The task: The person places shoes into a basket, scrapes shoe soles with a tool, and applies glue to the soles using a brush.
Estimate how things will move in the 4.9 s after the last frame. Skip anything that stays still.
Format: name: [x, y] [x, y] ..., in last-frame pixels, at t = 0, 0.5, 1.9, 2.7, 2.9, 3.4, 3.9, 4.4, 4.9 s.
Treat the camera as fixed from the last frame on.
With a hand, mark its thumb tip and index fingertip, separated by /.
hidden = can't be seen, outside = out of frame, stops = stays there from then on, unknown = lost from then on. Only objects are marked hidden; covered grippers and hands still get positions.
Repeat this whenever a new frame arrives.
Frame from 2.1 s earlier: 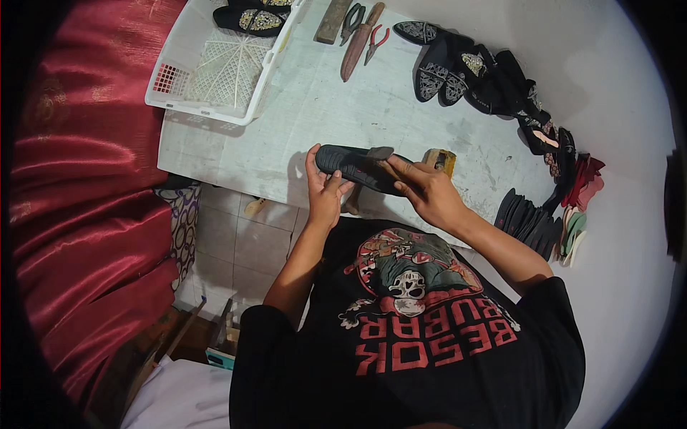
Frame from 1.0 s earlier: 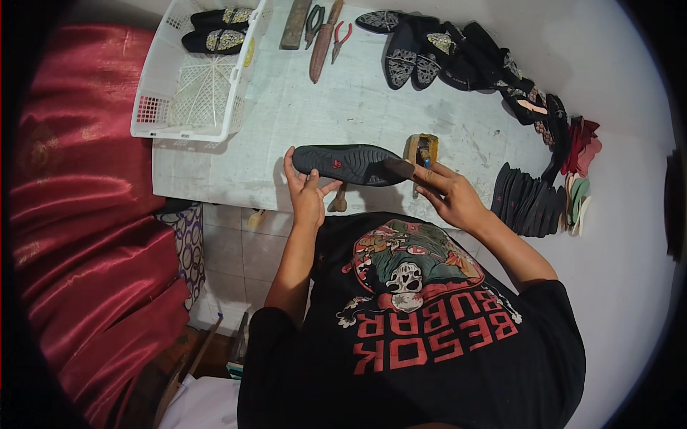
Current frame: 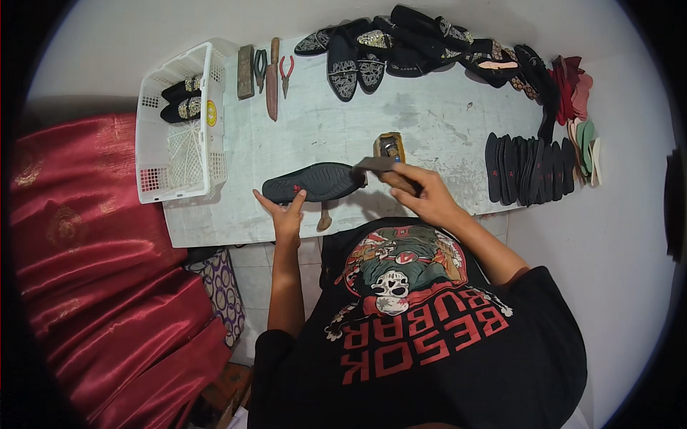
black loafer with gold ornament and ribbed sole: [313, 183] [315, 183] [319, 184] [351, 171] [362, 163] [321, 184] [243, 209] [172, 156] [200, 137]
hammer with wooden handle: [393, 176] [460, 171] [451, 181] stops
left hand: [303, 193]/[259, 193] [304, 200]/[308, 187] [285, 203]/[284, 180] [294, 176]/[294, 174] [300, 169]/[299, 163] [273, 207]/[272, 193] [214, 220]/[217, 212] [141, 162]/[149, 152] [170, 138]/[178, 137]
right hand: [395, 195]/[384, 165] [460, 184]/[466, 165] [363, 175]/[369, 171] [403, 162]/[403, 155] [418, 157]/[417, 147] [360, 195]/[356, 168] [283, 211]/[270, 206] [204, 146]/[195, 140] [218, 124]/[219, 117]

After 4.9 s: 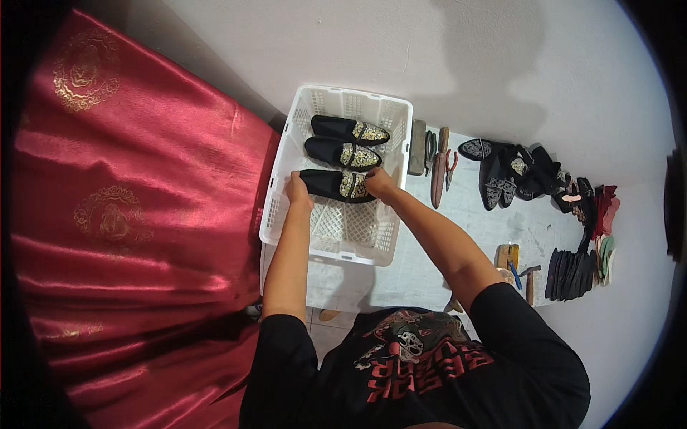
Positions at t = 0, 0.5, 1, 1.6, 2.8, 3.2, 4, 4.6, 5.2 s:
black loafer with gold ornament and ribbed sole: [337, 186] [339, 182] [346, 180] [340, 180] [342, 179] [343, 176] [333, 172] [339, 172] [338, 177]
left hand: [296, 169]/[301, 171] [303, 170]/[299, 174] [307, 166]/[298, 174] [292, 172]/[300, 178] [326, 177]/[338, 192] [321, 171]/[335, 182] [337, 168]/[351, 180] [308, 170]/[301, 180] [312, 171]/[294, 171]
right hand: [368, 182]/[366, 175] [367, 177]/[376, 163] [367, 194]/[365, 189] [361, 210]/[356, 204] [363, 199]/[364, 197] [366, 201]/[363, 198] [479, 260]/[474, 258] [351, 222]/[343, 215] [362, 203]/[362, 199]

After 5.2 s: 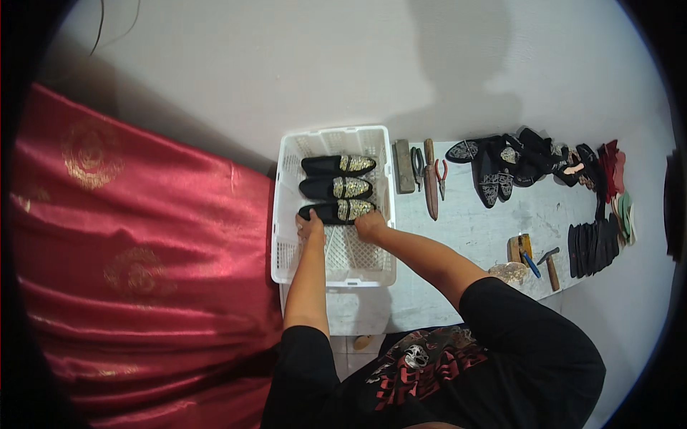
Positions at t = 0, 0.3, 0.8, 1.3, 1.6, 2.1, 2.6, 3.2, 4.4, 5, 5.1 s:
black loafer with gold ornament and ribbed sole: [336, 212] [334, 213] [326, 218] [318, 215] [320, 212] [355, 216] stops
soleless black loafer with beige underside: hidden hidden hidden hidden hidden [570, 172] [570, 172] [570, 172] [566, 172] [586, 203] [586, 205]
left hand: [312, 211]/[296, 215] [304, 215]/[300, 218] [310, 217]/[318, 227] [329, 209]/[346, 209] [339, 199]/[355, 195] [357, 205]/[364, 195] [393, 308]/[377, 283] [571, 290]/[570, 276] [544, 170]/[523, 158] [536, 174]/[518, 169] [541, 175]/[522, 181]
right hand: [363, 232]/[363, 228] [358, 232]/[359, 228] [346, 208]/[366, 191] [343, 216]/[353, 202] [340, 208]/[342, 194] [370, 272]/[362, 266] [528, 354]/[519, 354] [567, 293]/[566, 288] [542, 175]/[544, 171] [562, 216]/[568, 207] [567, 213]/[573, 207]

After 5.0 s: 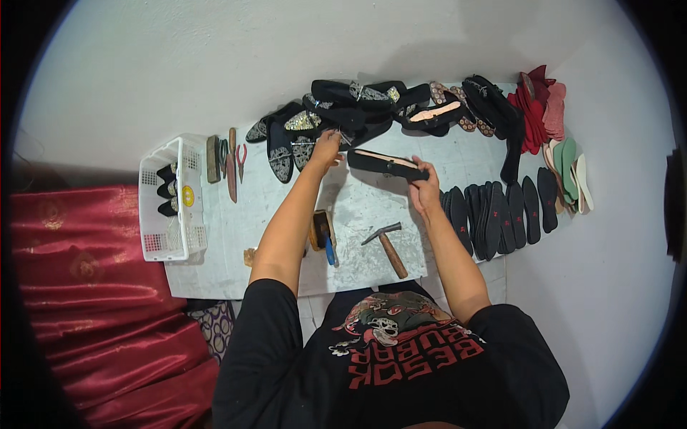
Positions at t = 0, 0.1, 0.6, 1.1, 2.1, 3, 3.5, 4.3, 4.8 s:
soleless black loafer with beige underside: [388, 165] [388, 167] [397, 233] [269, 264] [264, 263] [247, 252] [253, 251] stops
black rubber sole: hidden hidden hidden hidden hidden hidden hidden [460, 216] [447, 227]
left hand: [345, 133]/[336, 130] [347, 134]/[344, 144] [373, 220]/[369, 205] [271, 242]/[274, 228] [258, 257]/[256, 241] [224, 246]/[225, 240] [232, 242]/[243, 242] [259, 282]/[267, 284] [386, 247]/[385, 223]
right hand: [408, 180]/[420, 167] [407, 176]/[418, 166] [450, 230]/[433, 199] [339, 254]/[330, 233] [310, 250]/[316, 240] [265, 250]/[274, 236] [264, 243]/[277, 238] [454, 245]/[463, 230] [450, 238]/[447, 226]

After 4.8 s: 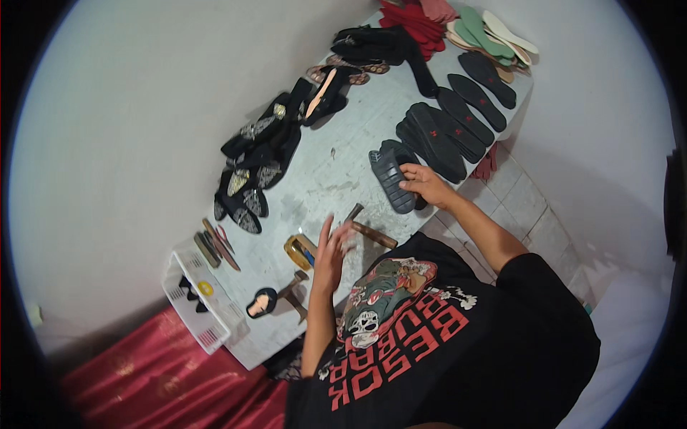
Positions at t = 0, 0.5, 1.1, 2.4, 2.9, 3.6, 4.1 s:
black rubber sole: [393, 180] [329, 247] [290, 272] [300, 268] [296, 268] [286, 272] [282, 259]
glue brush with blue handle: [307, 254] [307, 254] hidden [267, 224] [265, 259] [239, 254] [280, 291]
left hand: [332, 239]/[333, 216] [313, 238]/[342, 225] [273, 268]/[299, 257] [286, 273]/[294, 255] [279, 271]/[288, 251] [272, 278]/[279, 255] [269, 268]/[270, 248]
right hand: [402, 188]/[393, 179] [355, 275]/[356, 272] [336, 256]/[324, 253] [267, 225]/[267, 218] [269, 274]/[268, 264] [242, 269]/[241, 259] [286, 298]/[278, 291]

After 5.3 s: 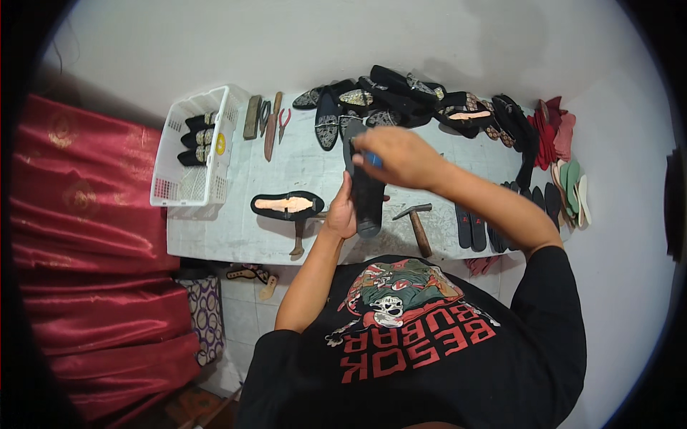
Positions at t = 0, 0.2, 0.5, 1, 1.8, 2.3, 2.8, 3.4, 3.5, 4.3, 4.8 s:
black rubber sole: [365, 188] [353, 162] [362, 169] [360, 164] [359, 158] [376, 161] [319, 152] [299, 165] [301, 161] [318, 152] [339, 143]
glue brush with blue handle: [369, 157] [356, 218] [384, 174] [396, 211] [402, 212] [421, 129] [400, 168] [371, 188] [374, 185] [396, 153] [376, 121]
left hand: [342, 174]/[374, 172] [333, 166]/[360, 161] [340, 163]/[364, 151] [335, 158]/[365, 149] [334, 151]/[365, 145] [351, 154]/[381, 146] [292, 150]/[318, 135] [275, 159]/[296, 141] [274, 157]/[297, 136] [294, 151]/[326, 141] [313, 142]/[351, 138]
right hand: [359, 164]/[361, 148] [366, 236]/[355, 222] [371, 178]/[373, 166] [383, 217]/[389, 205] [396, 215]/[401, 207] [412, 127]/[418, 126] [403, 162]/[399, 167] [367, 189]/[371, 186] [371, 186]/[374, 185] [395, 150]/[396, 149] [366, 128]/[373, 113]

